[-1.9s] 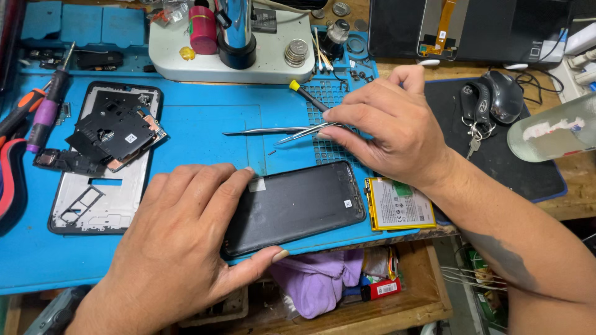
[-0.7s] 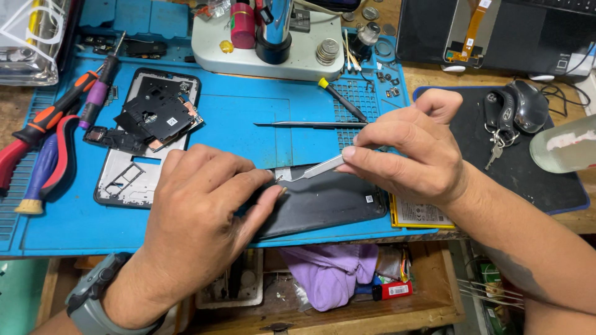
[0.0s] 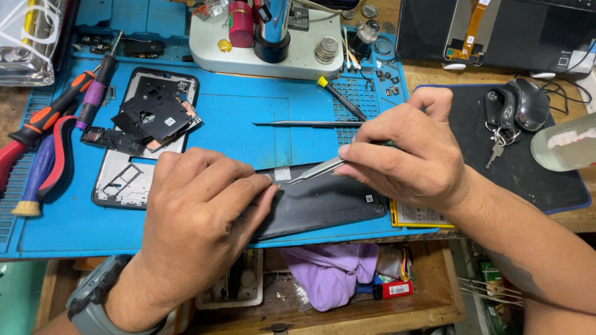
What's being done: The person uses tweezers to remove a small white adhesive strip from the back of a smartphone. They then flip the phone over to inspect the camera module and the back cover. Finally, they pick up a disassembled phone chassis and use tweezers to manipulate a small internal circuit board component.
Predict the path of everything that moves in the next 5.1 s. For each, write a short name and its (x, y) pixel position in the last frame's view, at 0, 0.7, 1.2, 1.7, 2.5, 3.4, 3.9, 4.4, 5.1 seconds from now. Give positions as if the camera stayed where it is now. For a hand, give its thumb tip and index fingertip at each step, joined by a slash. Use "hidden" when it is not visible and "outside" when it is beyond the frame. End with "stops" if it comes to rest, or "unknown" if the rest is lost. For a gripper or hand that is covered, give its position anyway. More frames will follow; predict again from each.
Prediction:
metal tweezers: (319, 169) (317, 169) (358, 151) (339, 174) (338, 178) (340, 180) (339, 177) (361, 162) (343, 158)
left hand: (272, 193)/(263, 183) (273, 192)/(264, 183) (304, 239)/(279, 161) (300, 241)/(285, 175) (301, 243)/(299, 176) (302, 242)/(292, 173) (302, 243)/(291, 176) (300, 234)/(279, 170) (300, 233)/(276, 170)
right hand: (339, 171)/(345, 153) (338, 172)/(341, 155) (378, 151)/(400, 136) (363, 182)/(373, 171) (360, 188)/(368, 177) (362, 189)/(375, 180) (359, 188)/(371, 177) (385, 170)/(398, 157) (359, 163)/(370, 146)

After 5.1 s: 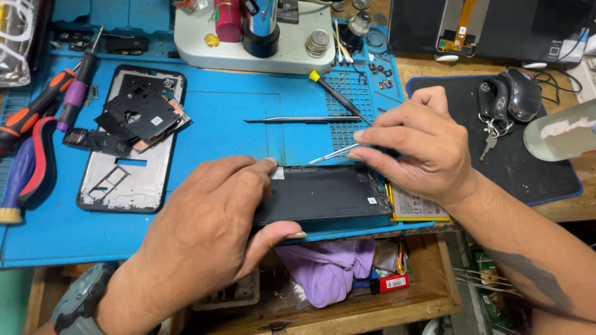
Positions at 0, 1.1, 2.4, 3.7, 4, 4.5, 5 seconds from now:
metal tweezers: (337, 154) (336, 152) (350, 140) (332, 156) (338, 147) (366, 154) (381, 221)
black phone back cover: (315, 195) (315, 195) (305, 202) (304, 204) (304, 204) (305, 202) (321, 208)
left hand: (296, 231)/(270, 168) (298, 234)/(272, 177) (290, 242)/(272, 180) (289, 242)/(259, 175) (290, 243)/(283, 177) (294, 241)/(292, 172) (288, 233)/(306, 190)
right hand: (354, 158)/(364, 140) (351, 155)/(361, 140) (366, 141)/(384, 125) (349, 156)/(359, 141) (355, 146)/(367, 133) (368, 158)/(372, 116) (346, 203)/(367, 170)

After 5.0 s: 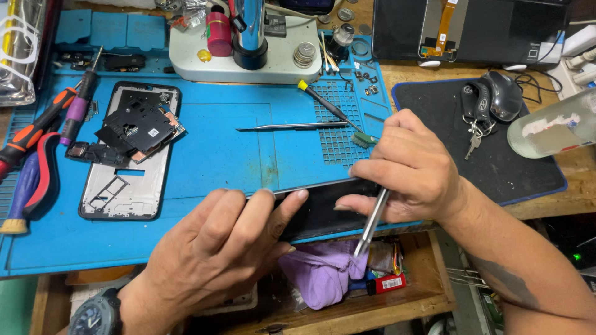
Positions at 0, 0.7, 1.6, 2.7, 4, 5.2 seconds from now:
metal tweezers: (372, 221) (378, 230) (367, 271) (354, 154) (321, 157) (323, 152)
black phone back cover: (315, 210) (319, 212) (292, 219) (299, 200) (305, 194) (306, 194)
left hand: (283, 236)/(299, 193) (283, 234)/(308, 195) (284, 225)/(307, 210) (286, 236)/(284, 173) (282, 232)/(247, 169) (284, 233)/(250, 171)
right hand: (339, 205)/(357, 173) (360, 208)/(362, 186) (333, 230)/(312, 219) (333, 138)/(336, 113) (337, 157)/(343, 142) (341, 153)/(347, 139)

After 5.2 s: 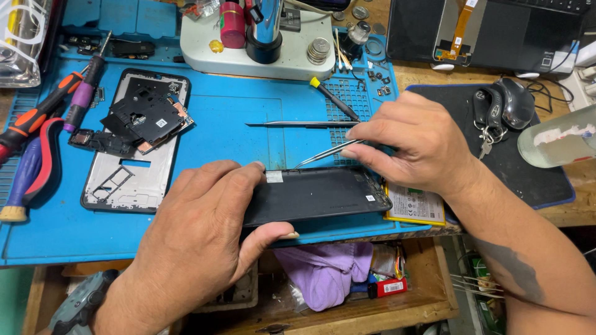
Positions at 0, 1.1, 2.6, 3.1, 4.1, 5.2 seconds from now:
metal tweezers: (331, 152) (325, 152) (333, 166) (332, 170) stops
black phone back cover: (313, 194) (305, 203) stops
left hand: (289, 233)/(257, 168) (286, 245)/(277, 176) (290, 240)/(271, 172) (290, 241)/(269, 174) (288, 245)/(281, 183) (287, 247)/(285, 183)
right hand: (349, 153)/(356, 139) (342, 148)/(347, 140) (353, 169)/(367, 154) (355, 171)/(365, 158) (347, 179)/(360, 159) (353, 178)/(365, 156)

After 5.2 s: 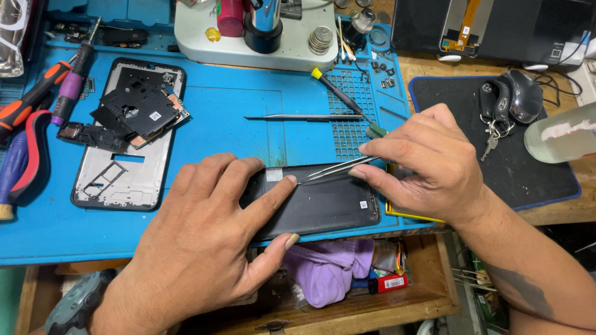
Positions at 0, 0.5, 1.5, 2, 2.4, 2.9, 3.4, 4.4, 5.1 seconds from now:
metal tweezers: (337, 168) (338, 169) (330, 164) (330, 164) (335, 161) (334, 160) (340, 146) (336, 155) (332, 156)
left hand: (288, 244)/(286, 179) (289, 241)/(273, 166) (296, 242)/(276, 174) (296, 243)/(284, 174) (296, 242)/(282, 172) (296, 241)/(274, 171) (295, 231)/(257, 164) (293, 242)/(285, 172) (296, 238)/(284, 168)
right hand: (355, 173)/(368, 151) (354, 173)/(367, 151) (357, 171)/(366, 155) (354, 173)/(363, 155) (355, 163)/(372, 150) (353, 164)/(367, 151) (356, 150)/(369, 136) (351, 158)/(368, 143) (346, 165)/(361, 146)

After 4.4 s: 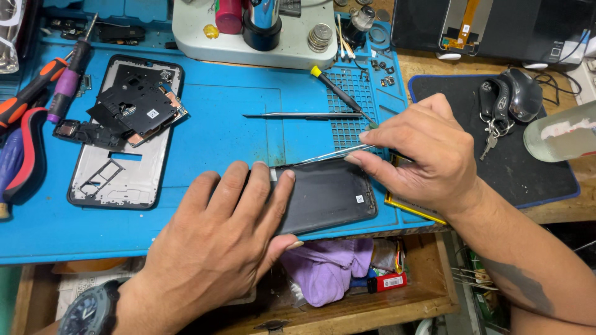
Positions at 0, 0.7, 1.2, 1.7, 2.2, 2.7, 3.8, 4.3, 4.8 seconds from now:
metal tweezers: (335, 154) (331, 154) (335, 153) (331, 156) (330, 156) (365, 115) hidden hidden hidden
left hand: (292, 241)/(284, 171) (295, 236)/(283, 167) (294, 237)/(288, 174) (294, 237)/(281, 188) (292, 237)/(279, 178) (291, 234)/(277, 168) (300, 246)/(271, 174) (303, 248)/(276, 177) (302, 245)/(268, 168)
right hand: (351, 156)/(368, 142) (345, 164)/(361, 144) (347, 158)/(363, 141) (346, 161)/(363, 148) (345, 162)/(361, 148) (390, 128)/(409, 114) unknown

